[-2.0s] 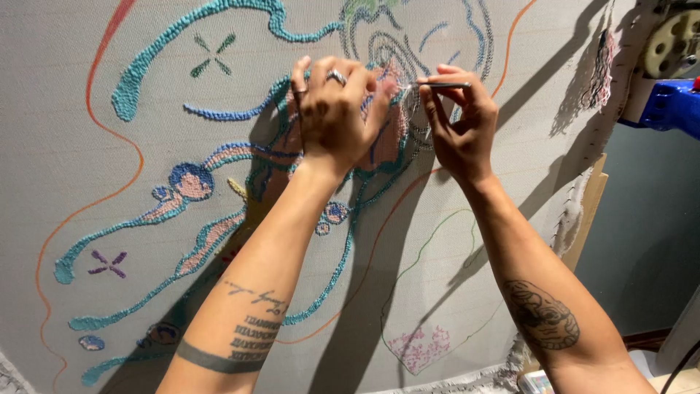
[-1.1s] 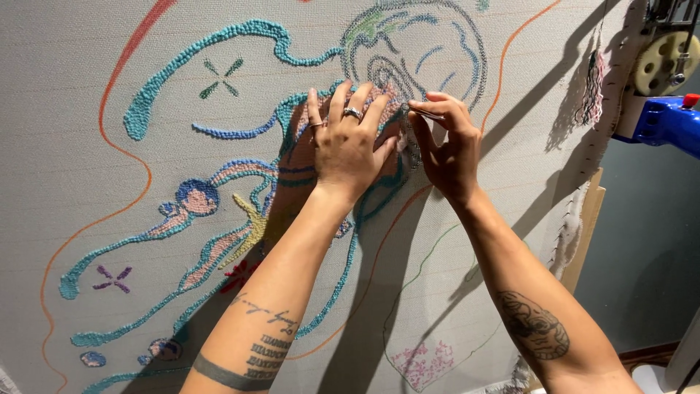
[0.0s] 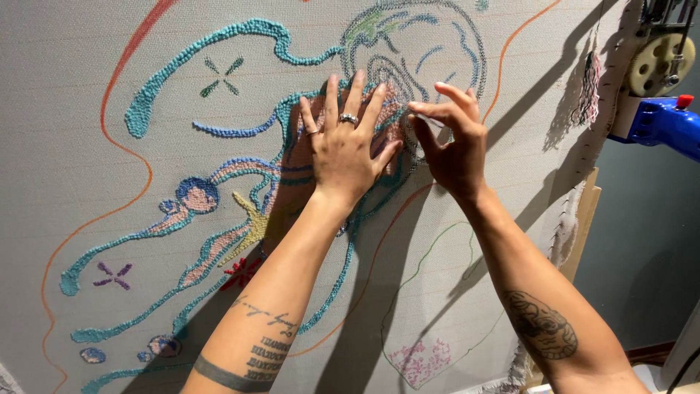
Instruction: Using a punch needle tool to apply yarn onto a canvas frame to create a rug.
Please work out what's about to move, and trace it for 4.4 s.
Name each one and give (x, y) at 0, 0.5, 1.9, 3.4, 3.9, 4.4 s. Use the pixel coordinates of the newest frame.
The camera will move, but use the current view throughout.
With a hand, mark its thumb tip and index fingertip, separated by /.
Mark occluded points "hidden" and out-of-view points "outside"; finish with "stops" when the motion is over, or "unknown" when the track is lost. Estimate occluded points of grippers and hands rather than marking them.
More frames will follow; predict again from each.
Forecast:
left hand: (400, 142)/(383, 85) (394, 147)/(384, 92) (393, 150)/(382, 93) (389, 153)/(381, 96) (391, 151)/(380, 97) (396, 148)/(376, 98)
right hand: (410, 125)/(414, 113) (413, 115)/(416, 112) (417, 113)/(420, 107) (407, 110)/(407, 109) (409, 114)/(410, 108) (413, 125)/(410, 122)

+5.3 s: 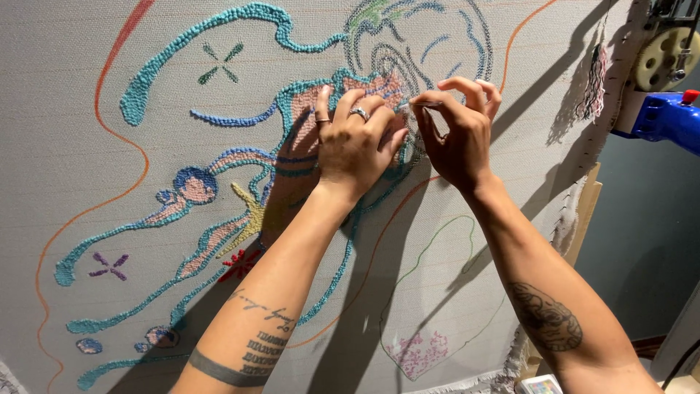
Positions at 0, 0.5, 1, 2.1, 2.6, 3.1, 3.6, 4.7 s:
metal tweezers: (424, 105) (455, 100) (426, 103) (441, 104) (431, 110) (421, 117) (427, 121) (432, 113)
left hand: (402, 129)/(389, 116) (397, 126)/(394, 130) (406, 140)/(389, 130) (401, 124)/(402, 121) (399, 136)/(393, 111) (389, 142)/(385, 104) stops
right hand: (417, 102)/(414, 101) (432, 108)/(433, 98) (419, 102)/(414, 99) (426, 111)/(426, 105) (419, 111)/(420, 104) (407, 114)/(411, 110) (412, 115)/(416, 111) (416, 112)/(420, 108)

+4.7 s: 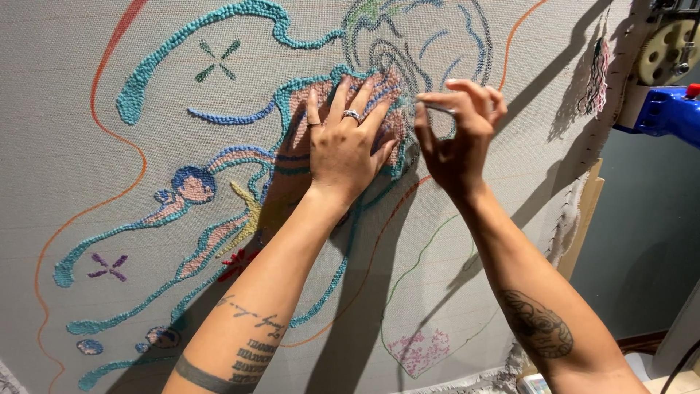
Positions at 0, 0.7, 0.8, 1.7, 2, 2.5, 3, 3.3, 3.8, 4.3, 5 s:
metal tweezers: (436, 107) (423, 107) (426, 107) (446, 104) (422, 107) (427, 107) (449, 98) (429, 104) (427, 111) (432, 105) (426, 106)
left hand: (391, 141)/(384, 101) (389, 142)/(384, 105) (388, 145)/(388, 103) (389, 145)/(385, 107) (390, 145)/(385, 108) (392, 145)/(385, 107) (392, 146)/(387, 107) (393, 146)/(386, 109) (398, 136)/(395, 101) (417, 164)/(393, 141) (404, 148)/(389, 107)
right hand: (420, 106)/(424, 102) (410, 109)/(412, 102) (413, 100)/(414, 98) (430, 95)/(431, 95) (408, 101)/(410, 99) (411, 106)/(415, 102) (429, 95)/(432, 93) (413, 103)/(417, 99) (407, 122)/(411, 114) (420, 104)/(421, 99) (413, 107)/(413, 102)

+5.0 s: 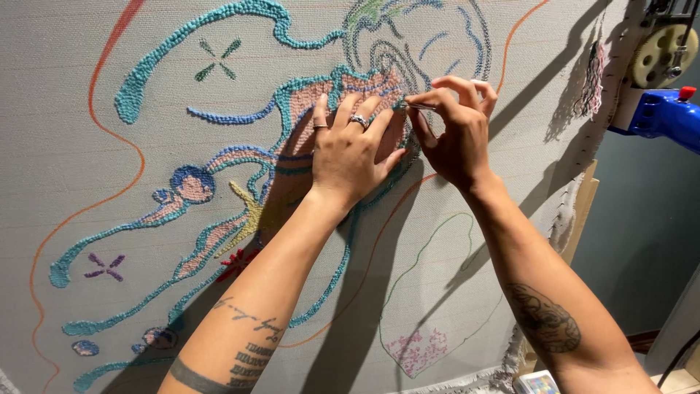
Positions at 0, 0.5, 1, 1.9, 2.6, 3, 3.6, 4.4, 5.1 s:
metal tweezers: (422, 106) (421, 106) (444, 106) (432, 109) (430, 108) (428, 118) (430, 137) (429, 153) (420, 159)
left hand: (400, 148)/(386, 107) (398, 150)/(386, 111) (399, 148)/(387, 111) (397, 146)/(386, 113) (397, 148)/(386, 116) (402, 144)/(395, 109) (402, 198)/(392, 174) (405, 169)/(386, 170) (403, 176)/(383, 162)
right hand: (409, 107)/(410, 102) (409, 105)/(412, 101) (424, 101)/(425, 99) (418, 102)/(420, 100) (415, 102)/(418, 102) (413, 128)/(417, 123) (421, 141)/(426, 137) (415, 151)/(418, 147) (406, 152)/(412, 150)

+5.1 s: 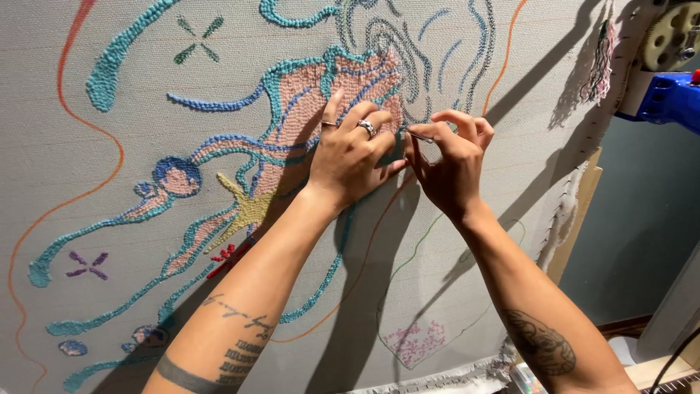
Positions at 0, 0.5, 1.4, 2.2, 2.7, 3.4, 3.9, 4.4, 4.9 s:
metal tweezers: (422, 138) (442, 136) (415, 139) (415, 133) (436, 132) (419, 135) (428, 130) (417, 135) (444, 132)
left hand: (403, 156)/(383, 141) (394, 161)/(393, 110) (385, 163)/(392, 113) (388, 157)/(392, 114) (392, 155)/(392, 114) (390, 156)/(392, 116) (397, 148)/(397, 130) (403, 165)/(384, 152) (399, 159)/(384, 150)
right hand: (408, 131)/(413, 128) (426, 125)/(431, 126) (402, 130)/(407, 130) (401, 130)/(409, 127) (417, 134)/(419, 133) (405, 129)/(408, 127) (408, 137)/(412, 131) (404, 133)/(406, 125) (425, 124)/(428, 117)

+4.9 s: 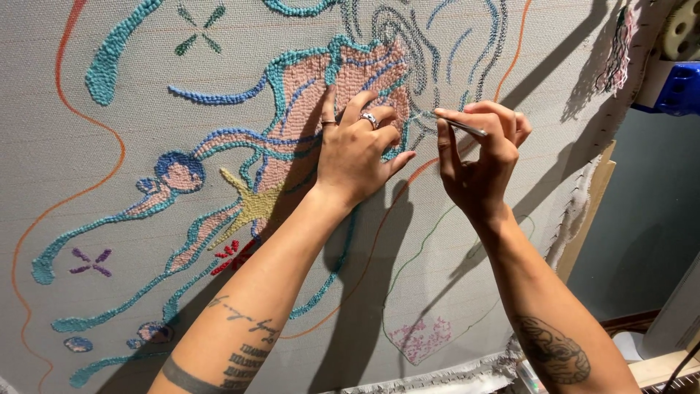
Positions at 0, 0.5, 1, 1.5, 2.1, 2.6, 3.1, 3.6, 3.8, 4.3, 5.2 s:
metal tweezers: (460, 126) (428, 130) (436, 127) (458, 120) (449, 120) (429, 128) (434, 127) (440, 124) (428, 129) (431, 128) (456, 117)
right hand: (440, 117)/(445, 110) (417, 124)/(419, 123) (423, 123)/(424, 115) (445, 108)/(443, 106) (434, 112)/(433, 110) (420, 123)/(420, 121) (420, 120)/(424, 117) (426, 118)/(428, 113) (418, 123)/(419, 121) (417, 125)/(422, 119) (443, 108)/(441, 106)

